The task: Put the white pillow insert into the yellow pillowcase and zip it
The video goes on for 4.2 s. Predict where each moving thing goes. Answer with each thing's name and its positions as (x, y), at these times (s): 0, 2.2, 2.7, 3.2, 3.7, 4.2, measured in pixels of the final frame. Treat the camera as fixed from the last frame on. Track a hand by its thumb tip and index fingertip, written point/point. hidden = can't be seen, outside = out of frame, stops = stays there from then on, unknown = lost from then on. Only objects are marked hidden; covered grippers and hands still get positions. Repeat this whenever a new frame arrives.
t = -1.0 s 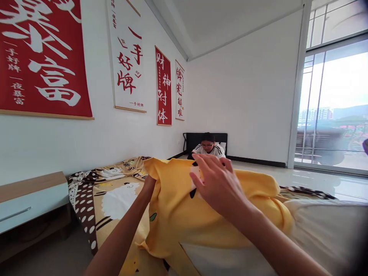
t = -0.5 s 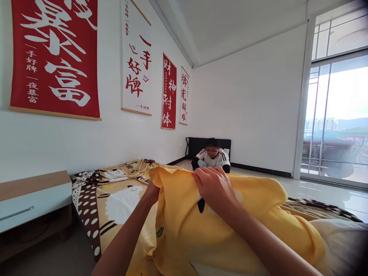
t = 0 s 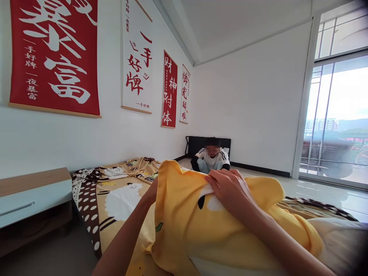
yellow cartoon pillowcase: (213, 226) (222, 218) (224, 219) (212, 225) (211, 221) (212, 218)
white pillow insert: (336, 249) (313, 232) (317, 233) (324, 237) (331, 239) (309, 265)
right hand: (207, 175)/(211, 186) (180, 208)/(174, 200) (174, 221)/(171, 222) (176, 182)/(183, 184) (191, 172)/(187, 175) (253, 200)/(264, 204)

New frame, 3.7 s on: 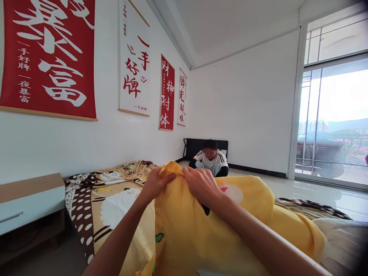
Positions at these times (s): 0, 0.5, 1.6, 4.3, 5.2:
yellow cartoon pillowcase: (213, 230) (214, 227) (206, 213) (177, 236) (193, 246)
white pillow insert: (339, 249) outside outside hidden (257, 212)
left hand: (176, 177)/(171, 180) (171, 173)/(165, 179) (162, 160)/(158, 164) (207, 266)/(218, 253) (275, 270)/(258, 266)
right hand: (190, 177)/(187, 181) (255, 207)/(266, 210) (286, 187)/(297, 193) unknown

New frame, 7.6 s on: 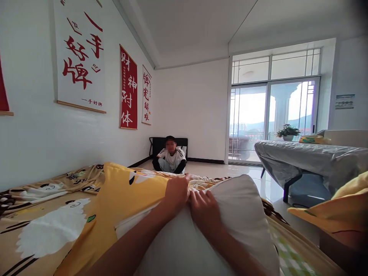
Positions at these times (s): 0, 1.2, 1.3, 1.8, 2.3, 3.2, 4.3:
yellow cartoon pillowcase: (127, 199) (141, 184) (141, 183) (151, 184) (149, 184) (149, 188) (147, 185)
white pillow insert: (207, 234) (202, 224) (204, 225) (203, 230) (215, 221) (214, 221) (212, 227)
left hand: (186, 185)/(189, 182) (177, 177)/(177, 177) (181, 178)/(181, 178) (184, 194)/(186, 194) (176, 202)/(176, 205) (171, 204)/(172, 208) (151, 203)/(153, 206)
right hand: (194, 198)/(189, 201) (194, 195)/(183, 183) (196, 199)/(186, 189) (196, 197)/(193, 197) (193, 167)/(193, 164) (185, 178)/(193, 180) (202, 193)/(204, 187)

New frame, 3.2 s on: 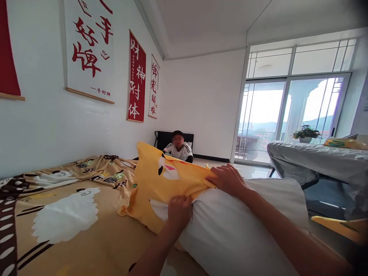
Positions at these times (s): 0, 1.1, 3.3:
yellow cartoon pillowcase: (164, 182) (163, 180) (215, 215)
white pillow insert: (241, 226) (242, 233) outside
left hand: (188, 201)/(189, 205) (168, 199)/(170, 202) (209, 230)/(211, 224)
right hand: (206, 175)/(213, 178) (227, 194)/(226, 187) outside

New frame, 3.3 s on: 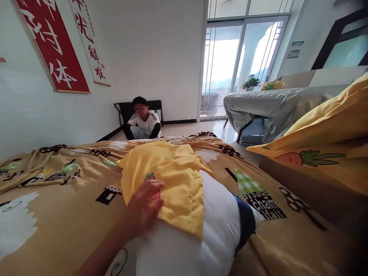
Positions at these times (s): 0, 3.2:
yellow cartoon pillowcase: (167, 180) (162, 166)
left hand: (159, 198)/(164, 189) (108, 152)/(102, 156)
right hand: (211, 236)/(200, 246) (217, 149)/(221, 149)

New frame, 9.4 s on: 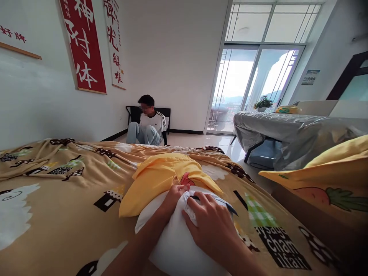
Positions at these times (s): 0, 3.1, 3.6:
yellow cartoon pillowcase: (164, 175) (148, 183) (159, 201)
white pillow insert: (181, 234) (185, 244) outside
left hand: (192, 185)/(188, 194) (145, 218)/(149, 217) (160, 206)/(155, 215)
right hand: (185, 213)/(185, 205) (179, 195)/(184, 201) (192, 235)/(191, 238)

